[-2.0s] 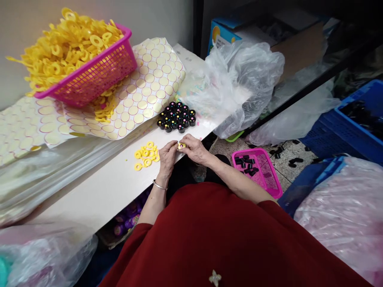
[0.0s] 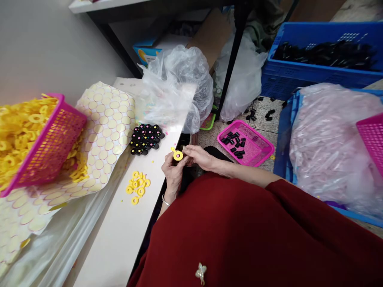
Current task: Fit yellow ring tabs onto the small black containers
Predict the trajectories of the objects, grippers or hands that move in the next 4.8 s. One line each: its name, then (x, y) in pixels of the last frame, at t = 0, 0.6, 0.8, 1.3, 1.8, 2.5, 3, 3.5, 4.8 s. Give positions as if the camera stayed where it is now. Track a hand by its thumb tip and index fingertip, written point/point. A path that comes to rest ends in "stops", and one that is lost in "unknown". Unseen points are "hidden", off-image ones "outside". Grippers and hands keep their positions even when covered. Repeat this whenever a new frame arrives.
small black container with yellow ring tab: (178, 155) (195, 164) (196, 164) (195, 163) (191, 163) (187, 164) (186, 157) hidden hidden
yellow ring tab: hidden hidden hidden hidden hidden hidden hidden (140, 171) (171, 141)
right hand: (180, 149)/(183, 154) (194, 164)/(189, 161) (196, 166)/(189, 161) (194, 167)/(189, 162) (190, 169)/(186, 161) (185, 168)/(180, 163) (185, 160)/(184, 153) (181, 154)/(178, 152) (176, 139)/(170, 138)

